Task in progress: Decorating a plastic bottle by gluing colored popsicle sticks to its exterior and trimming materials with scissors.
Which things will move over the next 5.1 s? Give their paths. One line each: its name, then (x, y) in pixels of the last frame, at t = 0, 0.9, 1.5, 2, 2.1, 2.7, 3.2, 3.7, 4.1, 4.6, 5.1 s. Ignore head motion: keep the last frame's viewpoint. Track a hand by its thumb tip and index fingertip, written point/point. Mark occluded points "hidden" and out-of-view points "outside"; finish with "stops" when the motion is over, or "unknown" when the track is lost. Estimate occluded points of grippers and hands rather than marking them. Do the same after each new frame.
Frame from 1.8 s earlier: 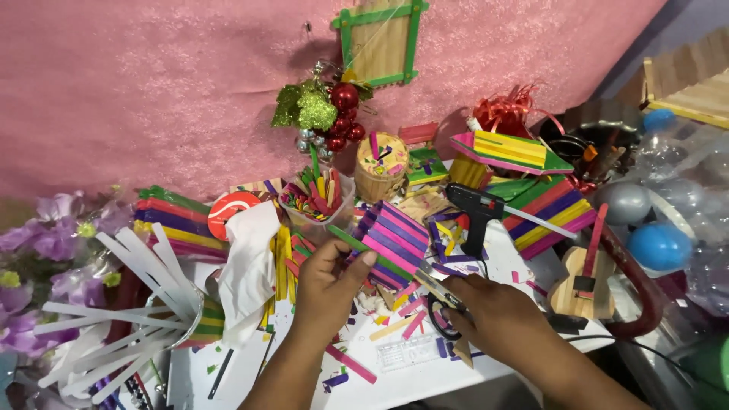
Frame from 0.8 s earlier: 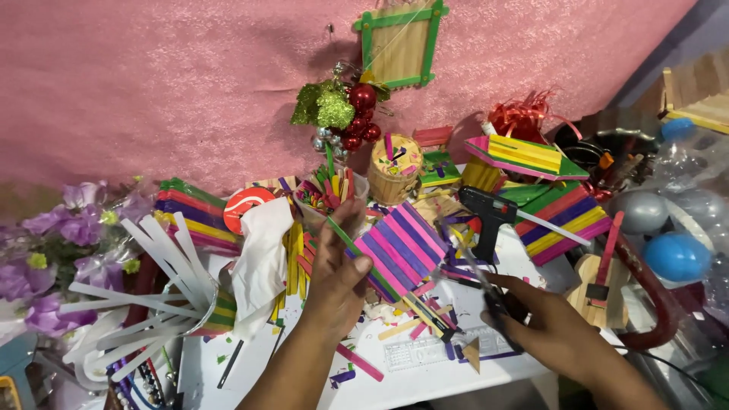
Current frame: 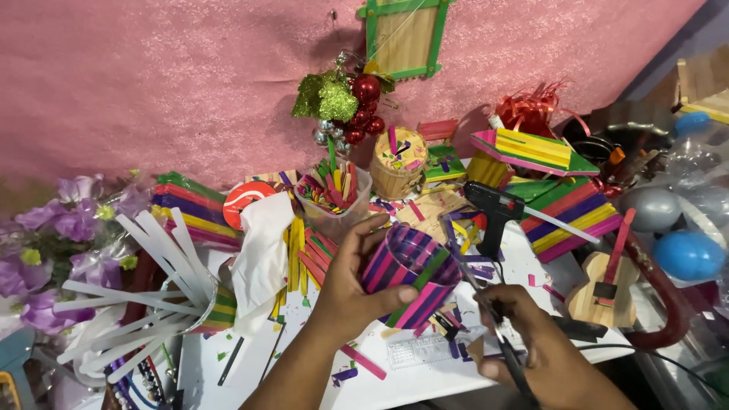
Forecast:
pink and purple stick-covered bottle cup: (410, 276) (417, 287) (386, 231) (395, 220) stops
black-handled scissors: (487, 313) (471, 318) (525, 285) (474, 275) (453, 294) (365, 249) (396, 250) (385, 237) (386, 241) stops
cream-handled utility knife: (442, 322) (442, 322) (442, 322) (442, 322) (437, 317) (409, 290) (486, 214) (457, 202) (428, 211) (438, 209) (443, 186)
green popsicle stick: (417, 287) (441, 299) (401, 263) hidden hidden hidden hidden hidden hidden hidden hidden
left hand: (411, 291)/(386, 219) (423, 312)/(390, 213) (398, 266)/(356, 235) (476, 316)/(466, 287) (460, 296)/(463, 289) (371, 252)/(386, 250) (396, 254)/(416, 249) (388, 239)/(404, 237) (389, 246)/(408, 245) (390, 246)/(398, 269) (390, 244)/(399, 268)
right hand: (479, 358)/(480, 302) (478, 362)/(475, 308) (503, 312)/(515, 272) (475, 325)/(486, 257) (455, 327)/(465, 261) (418, 313)/(424, 295) (496, 249)/(474, 240) (458, 229)/(458, 213) (451, 245)/(436, 215) (458, 241)/(451, 214) (467, 216)/(458, 195)

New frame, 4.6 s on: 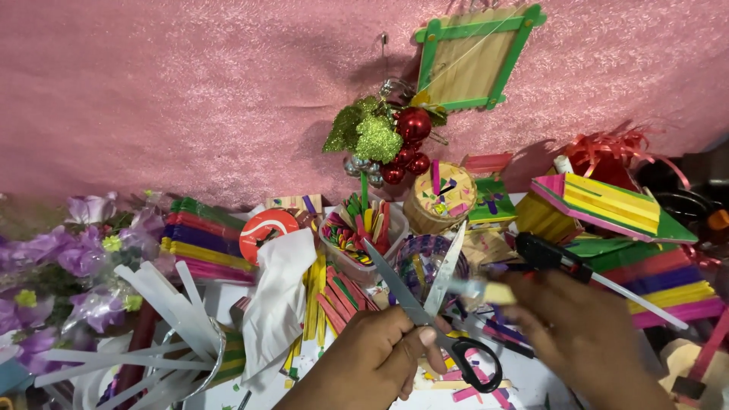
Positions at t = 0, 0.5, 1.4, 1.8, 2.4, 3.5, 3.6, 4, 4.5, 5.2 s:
cream-handled utility knife: (496, 293) (509, 275) (489, 305) (487, 305) (484, 313) (500, 292) (495, 299) (512, 281) (507, 287) (490, 306)
right hand: (508, 314)/(501, 277) (525, 291)/(513, 261) (505, 322)/(497, 292) (500, 321)/(496, 293) (493, 334)/(483, 298) (511, 313)/(505, 282) (508, 323)/(503, 287) (523, 300)/(517, 270) (525, 306)/(520, 284) (503, 329)/(507, 306)

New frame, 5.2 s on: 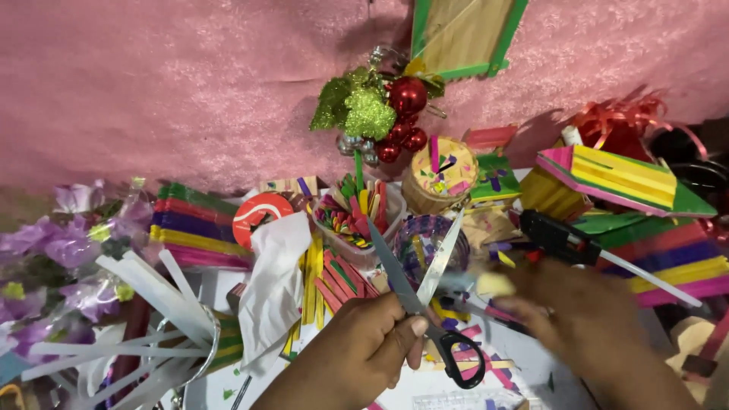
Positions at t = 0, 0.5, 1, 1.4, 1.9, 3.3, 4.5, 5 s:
cream-handled utility knife: (492, 285) (527, 255) (518, 270) (507, 278) (521, 266) (517, 268) (526, 267) (507, 280)
left hand: (422, 323)/(430, 338) (430, 333)/(424, 365) (430, 336)/(420, 353) (433, 336)/(429, 349) (435, 337)/(420, 351) (429, 333)/(409, 350) (428, 336)/(405, 352) (427, 339)/(412, 351)
right hand: (505, 308)/(510, 284) (541, 275)/(526, 243) (531, 290)/(526, 254) (527, 299)/(514, 260) (531, 290)/(527, 249) (527, 292)/(528, 258) (541, 285)/(530, 252) (520, 300)/(512, 262)

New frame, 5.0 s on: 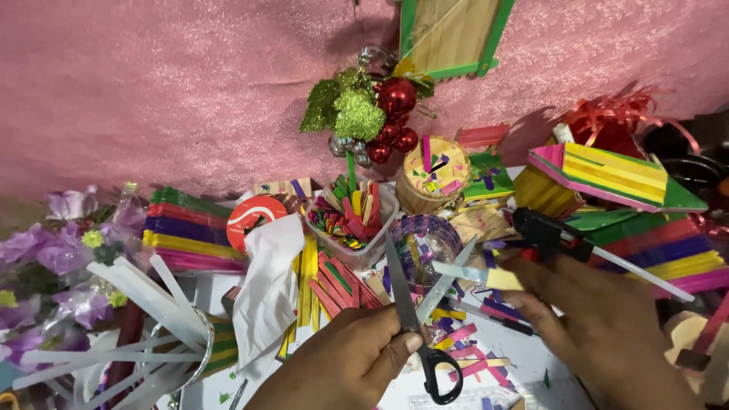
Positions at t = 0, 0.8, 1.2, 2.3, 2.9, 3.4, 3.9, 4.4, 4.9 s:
black-handled scissors: (413, 326) (406, 313) (408, 316) (416, 313) (430, 307) (445, 324) (420, 320) (435, 326) (426, 318)
cream-handled utility knife: (501, 279) (477, 300) (496, 278) (535, 299) (503, 337) (566, 301) (547, 302) (554, 320) (497, 301)
left hand: (420, 339)/(406, 351) (412, 323)/(418, 330) (413, 330)/(425, 334) (421, 318)/(431, 333) (435, 314)/(459, 286) (433, 346)/(428, 352) (431, 323)/(419, 338) (441, 337)/(468, 332) (428, 311)/(427, 369)
right hand: (514, 298)/(505, 261) (488, 319)/(485, 284) (509, 297)/(503, 259) (514, 322)/(490, 284) (463, 336)/(455, 334) (506, 308)/(483, 308) (507, 338)/(471, 323) (500, 353)/(472, 319) (511, 313)/(501, 292)

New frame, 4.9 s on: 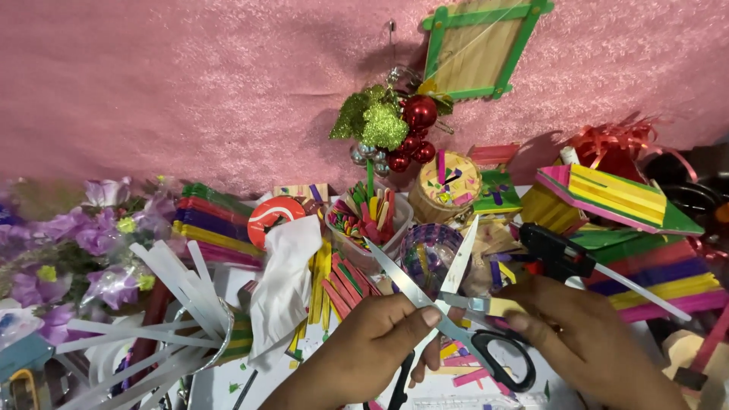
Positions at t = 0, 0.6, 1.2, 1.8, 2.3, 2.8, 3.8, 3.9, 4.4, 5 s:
cream-handled utility knife: (501, 307) (505, 303) (509, 294) (500, 302) (523, 276) (502, 302) (508, 291) (502, 296) (506, 293) (511, 290)
left hand: (439, 308)/(435, 363) (433, 310)/(426, 357) (426, 310)/(417, 360) (431, 320)/(417, 361) (432, 319)/(417, 364) (431, 318)/(413, 364) (434, 325)/(415, 365) stops
right hand: (514, 319)/(505, 300) (512, 323)/(510, 300) (519, 314)/(525, 304) (504, 322)/(510, 303) (526, 303)/(528, 281) (504, 320)/(508, 298) (517, 309)/(517, 282) (511, 316)/(510, 281) (516, 311)/(513, 288) (517, 309)/(514, 275)

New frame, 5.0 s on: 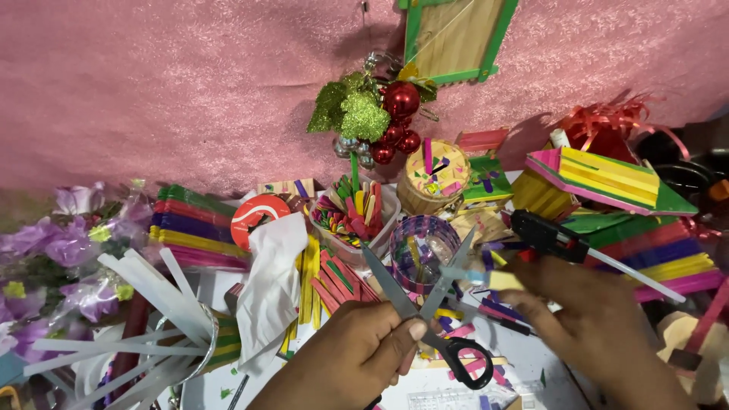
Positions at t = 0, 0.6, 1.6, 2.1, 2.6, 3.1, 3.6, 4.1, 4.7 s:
cream-handled utility knife: (502, 281) (511, 273) (515, 267) (525, 258) (491, 295) (504, 279) (487, 298) (488, 297) (484, 302)
left hand: (421, 325)/(403, 363) (424, 330)/(404, 359) (424, 329)/(401, 358) (422, 331)/(402, 358) (419, 328)/(402, 353) stops
right hand: (509, 300)/(506, 265) (516, 294)/(511, 269) (521, 288)/(514, 260) (532, 274)/(528, 255) (495, 313)/(495, 283) (514, 300)/(508, 264) (493, 317)/(491, 287) (492, 318)/(504, 303) (487, 320)/(479, 291)

